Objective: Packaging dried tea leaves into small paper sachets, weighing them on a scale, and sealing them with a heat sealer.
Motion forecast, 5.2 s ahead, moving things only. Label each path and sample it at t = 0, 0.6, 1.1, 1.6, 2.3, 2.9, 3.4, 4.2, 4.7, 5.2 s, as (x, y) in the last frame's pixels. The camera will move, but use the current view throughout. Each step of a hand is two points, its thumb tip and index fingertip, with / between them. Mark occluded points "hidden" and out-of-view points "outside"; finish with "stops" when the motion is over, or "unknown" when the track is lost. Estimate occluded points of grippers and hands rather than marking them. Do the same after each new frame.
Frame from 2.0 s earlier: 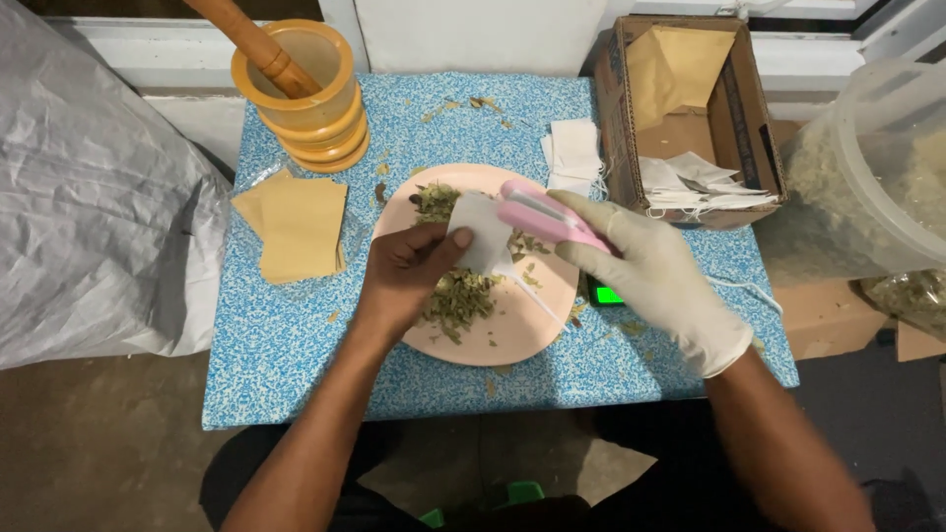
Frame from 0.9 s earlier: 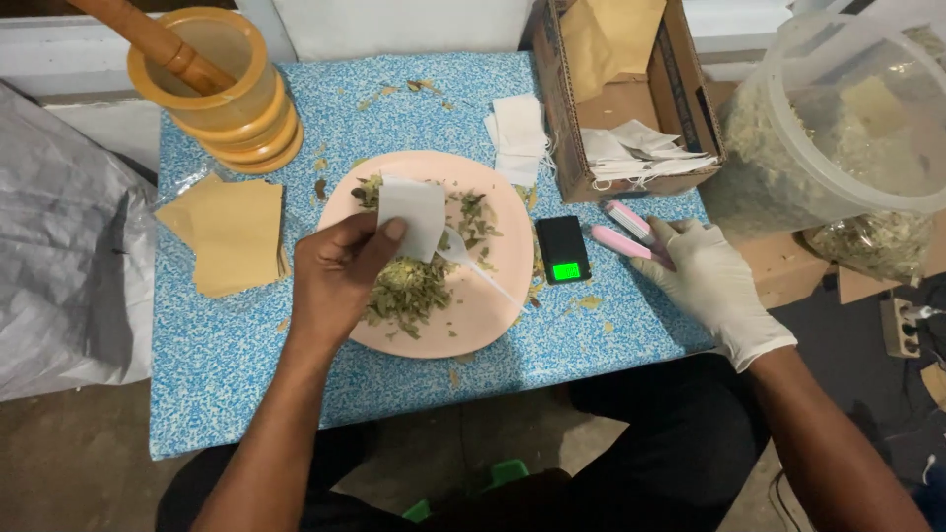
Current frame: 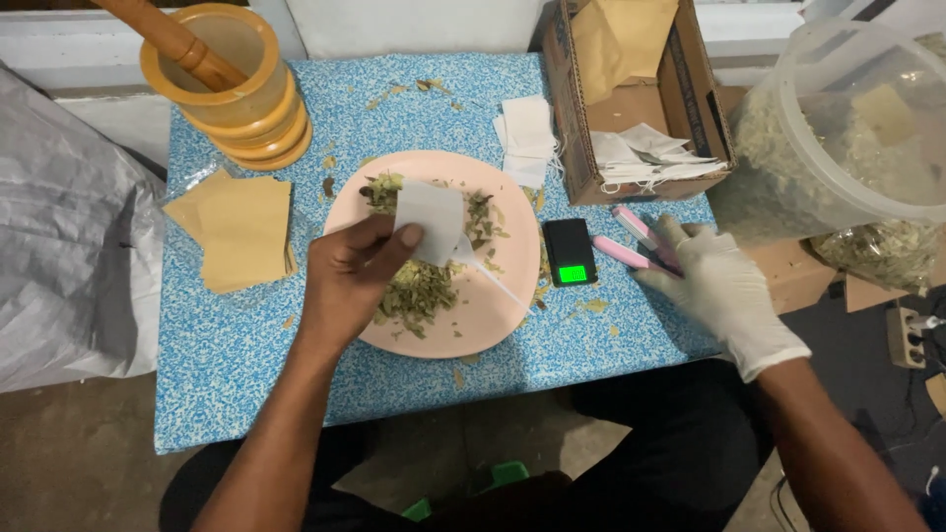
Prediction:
white paper sachet: (430, 223) (459, 245) (461, 249) (527, 173) (652, 145) (639, 141) hidden hidden hidden hidden
white paper sachet: hidden hidden hidden hidden hidden hidden (524, 126) (528, 127) (485, 147) (422, 256)
left hand: (409, 228)/(420, 236) (440, 259)/(433, 272) (449, 264)/(450, 243) (428, 235)/(428, 202) (415, 233)/(422, 210) (406, 235)/(413, 211) (395, 233)/(402, 211) (399, 233)/(406, 210) (396, 227)/(402, 196) (438, 254)/(425, 223)
right hand: (638, 279)/(660, 223) (531, 233)/(507, 180) (464, 245)/(461, 213) (540, 163)/(533, 153) (663, 154)/(672, 125) (625, 93)/(621, 98) (528, 125)/(553, 131) (534, 103)/(548, 122) (496, 136)/(500, 145) (444, 233)/(432, 233)

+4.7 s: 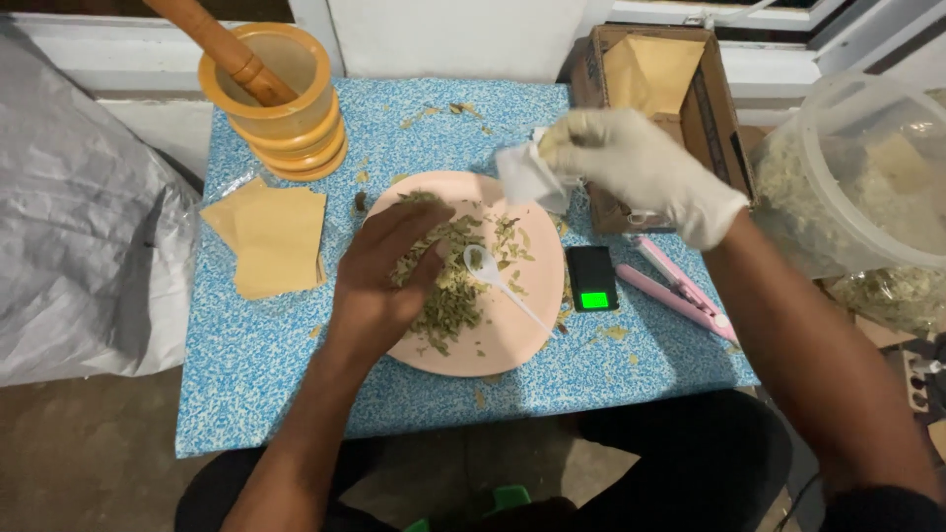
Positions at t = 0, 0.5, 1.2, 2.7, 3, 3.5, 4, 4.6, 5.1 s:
white paper sachet: (525, 173) (458, 275) (462, 276) (466, 291) (478, 260) (482, 267) (469, 273) (471, 275) (433, 251)
left hand: (438, 245)/(447, 216) (477, 274)/(464, 243) (474, 275)/(465, 234) (470, 269)/(480, 252) (464, 272)/(466, 225) (451, 264)/(470, 237) (481, 311)/(472, 234) (484, 305)/(478, 245) (436, 275)/(433, 221)
right hand: (537, 164)/(539, 172) (483, 253)/(468, 252) (498, 271)/(493, 265) (483, 272)/(484, 262) (512, 253)/(506, 237) (516, 272)/(498, 259) (502, 272)/(492, 255) (482, 283)/(479, 262) (528, 257)/(532, 260)

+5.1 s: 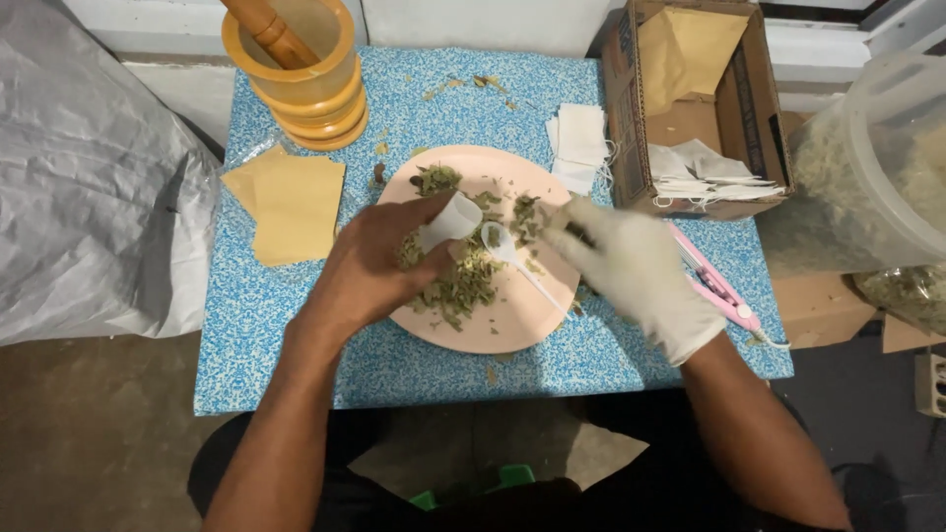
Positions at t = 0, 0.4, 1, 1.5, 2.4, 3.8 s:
white paper sachet: (451, 223) (450, 232) (459, 245) (471, 257) (456, 236) (441, 225)
white plastic spoon: (517, 262) (508, 261) (540, 230) (520, 253) (435, 271) (524, 278)
left hand: (452, 248)/(452, 192) (443, 249)/(457, 203) (455, 261)/(468, 215) (472, 274)/(488, 226) (462, 255)/(464, 206) (445, 252)/(448, 193)
right hand: (546, 235)/(551, 238) (521, 284)/(532, 257) (589, 232)/(570, 213) (636, 203)/(562, 211) (587, 183)/(591, 221) (547, 273)/(533, 252)

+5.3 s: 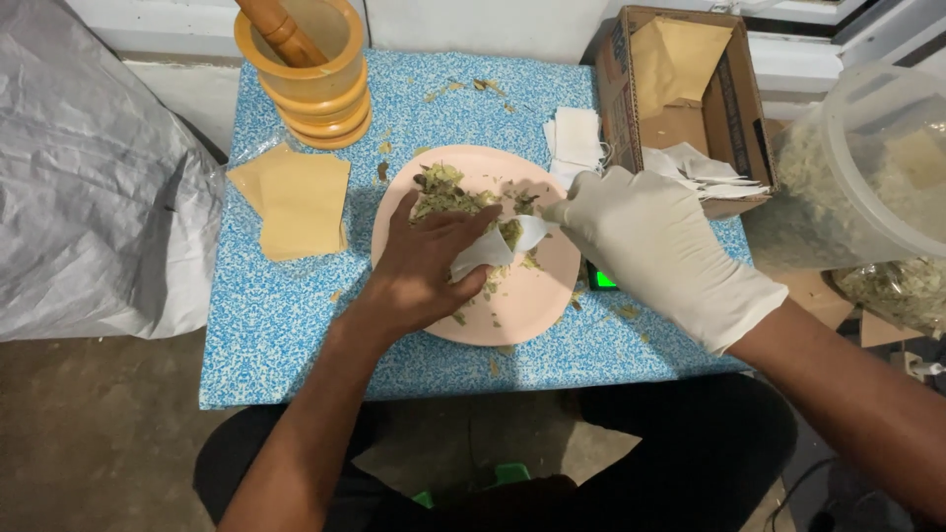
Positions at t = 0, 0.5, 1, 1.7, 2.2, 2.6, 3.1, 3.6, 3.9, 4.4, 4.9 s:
white paper sachet: (482, 251) (472, 239) (452, 213) (452, 212) (453, 216) (458, 220) (457, 222) (457, 225) (462, 228) (469, 237) (472, 238)
white plastic spoon: (540, 226) (519, 214) (549, 196) (531, 216) (530, 228) (550, 216) (543, 225) (528, 235) (545, 223) (556, 207) (545, 206)
left hand: (489, 268)/(497, 209) (478, 258)/(487, 198) (463, 239)/(463, 177) (454, 234)/(464, 172) (456, 237)/(464, 175) (460, 242)/(468, 182) (458, 244)/(467, 186) (457, 246)/(466, 187) (461, 249)/(472, 189) (466, 256)/(480, 198) (473, 257)/(479, 186)
right hand: (587, 204)/(588, 225) (635, 195)/(595, 235) (579, 171)/(591, 185) (569, 203)/(575, 214) (547, 232)/(544, 224) (572, 221)/(568, 215) (571, 216)/(579, 223) (540, 235)/(546, 232) (565, 230)/(561, 222) (579, 211)/(570, 204) (568, 213)/(556, 203)

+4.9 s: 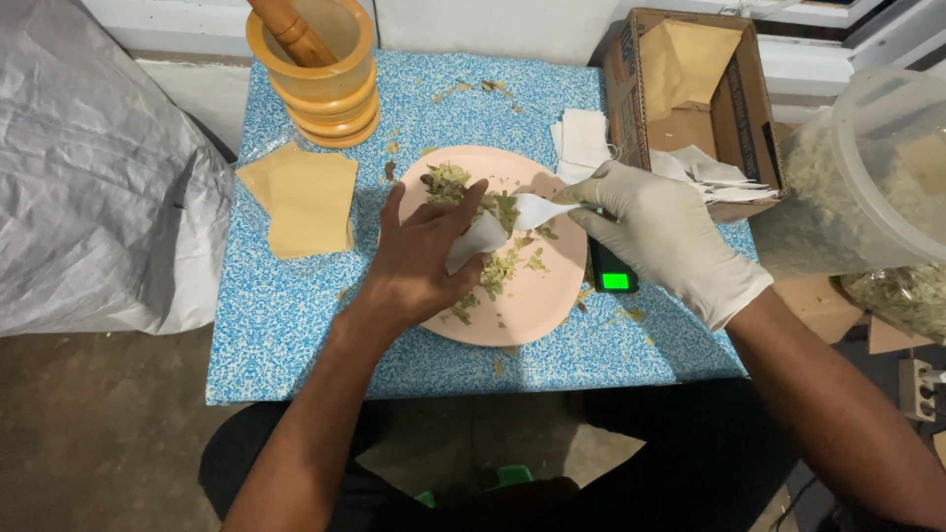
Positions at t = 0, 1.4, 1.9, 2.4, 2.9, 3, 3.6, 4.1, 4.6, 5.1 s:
white paper sachet: (477, 239) (468, 224) (471, 216) (487, 222) (495, 225) (500, 222) (518, 225) (512, 223) (516, 219) (519, 209)
white plastic spoon: (551, 208) (558, 200) (514, 249) (513, 257) (534, 272) stops
left hand: (479, 258)/(485, 187) (466, 242)/(474, 174) (477, 238)/(473, 162) (492, 237)/(485, 166) (499, 241)/(490, 171) (493, 235)/(491, 171) (493, 223)/(501, 211) (478, 210)/(488, 208) (500, 223)/(504, 192) (500, 233)/(496, 205)
right hand: (574, 215)/(562, 205) (584, 212)/(578, 204) (524, 267)/(535, 260) (514, 278)/(530, 263) (512, 229)/(523, 231) (530, 221)/(526, 220) (547, 215)/(541, 217) (538, 224)/(532, 231) (521, 228)/(528, 235) (539, 223)/(539, 222)

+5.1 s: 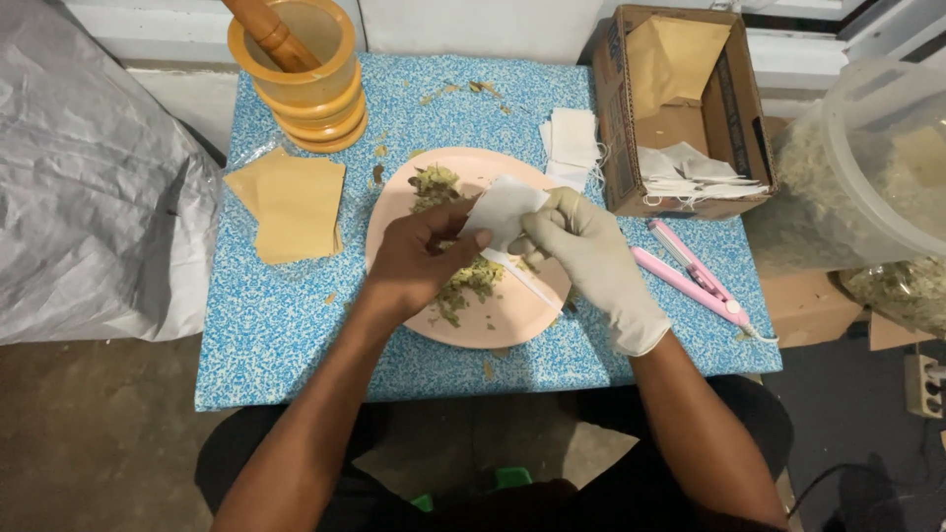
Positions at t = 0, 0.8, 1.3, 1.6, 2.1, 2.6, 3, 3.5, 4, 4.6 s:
white paper sachet: (503, 211) (485, 204) (461, 193) (458, 197) (445, 201) (437, 200) (446, 204) (440, 206) (422, 196) (431, 204)
white plastic spoon: (519, 275) (519, 275) (498, 254) (520, 231) (542, 219) (519, 211) (505, 219) (534, 232) (467, 313) (508, 271)
left hand: (482, 235)/(479, 207) (458, 212)/(463, 194) (459, 212)/(445, 174) (436, 206)/(423, 186) (416, 206)/(417, 165) (439, 226)/(437, 206) (436, 210)/(434, 189) (423, 198)/(433, 194) (401, 186)/(410, 180) (410, 194)/(421, 193)
right hand: (523, 225)/(523, 223) (578, 225)/(561, 216) (511, 280)/(523, 261) (547, 250)/(535, 239) (571, 219)/(566, 226) (542, 217)/(536, 214) (522, 220)/(514, 214) (554, 239)/(547, 233) (488, 308)/(477, 304) (521, 273)/(525, 265)

